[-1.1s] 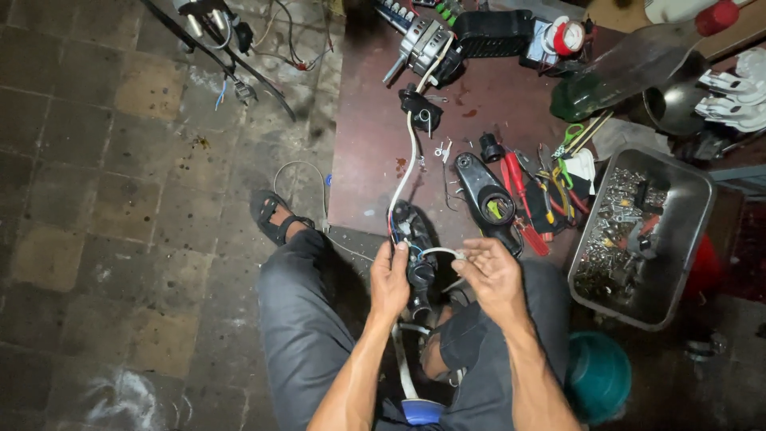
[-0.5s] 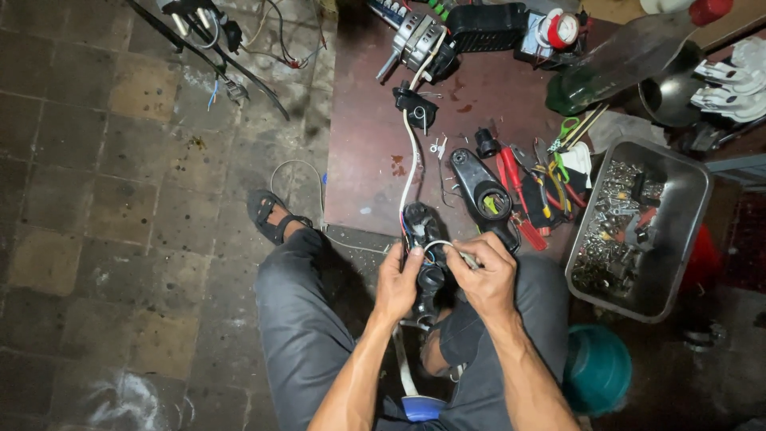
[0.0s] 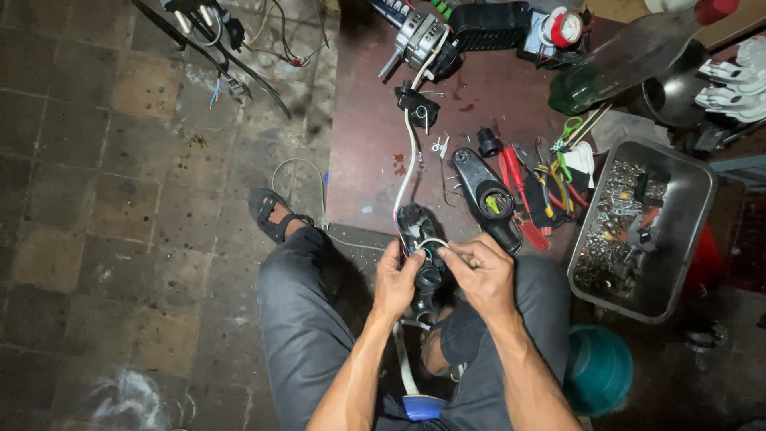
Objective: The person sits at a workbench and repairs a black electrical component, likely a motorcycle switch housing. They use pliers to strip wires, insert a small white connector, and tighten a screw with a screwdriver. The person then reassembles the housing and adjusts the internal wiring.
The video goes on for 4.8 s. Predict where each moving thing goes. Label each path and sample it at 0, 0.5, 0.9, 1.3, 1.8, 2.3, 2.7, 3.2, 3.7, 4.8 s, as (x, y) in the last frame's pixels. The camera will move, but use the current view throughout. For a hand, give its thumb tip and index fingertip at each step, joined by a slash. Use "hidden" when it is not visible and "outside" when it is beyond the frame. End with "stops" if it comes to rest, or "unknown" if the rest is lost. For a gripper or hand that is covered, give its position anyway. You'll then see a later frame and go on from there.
black housing cover with round hole: (485, 193) (485, 193) (485, 193) (485, 193) (485, 193) (485, 193) (486, 191) (494, 253) (480, 256) (472, 253)
left hand: (424, 249)/(422, 251) (412, 250)/(416, 246) (425, 246)/(422, 248) (418, 243)/(416, 247) (416, 241)/(416, 244) (411, 241)/(412, 243) (409, 239)/(411, 240) (422, 242)/(421, 241) (428, 244)/(426, 241) (429, 246)/(431, 239)
right hand: (445, 250)/(449, 247) (445, 259)/(443, 254) (441, 259)/(437, 251) (446, 251)/(436, 250) (444, 251)/(436, 247) (476, 229)/(486, 215) (474, 225)/(511, 182) (538, 263)/(502, 269) (492, 286)/(479, 256) (483, 273)/(473, 243)

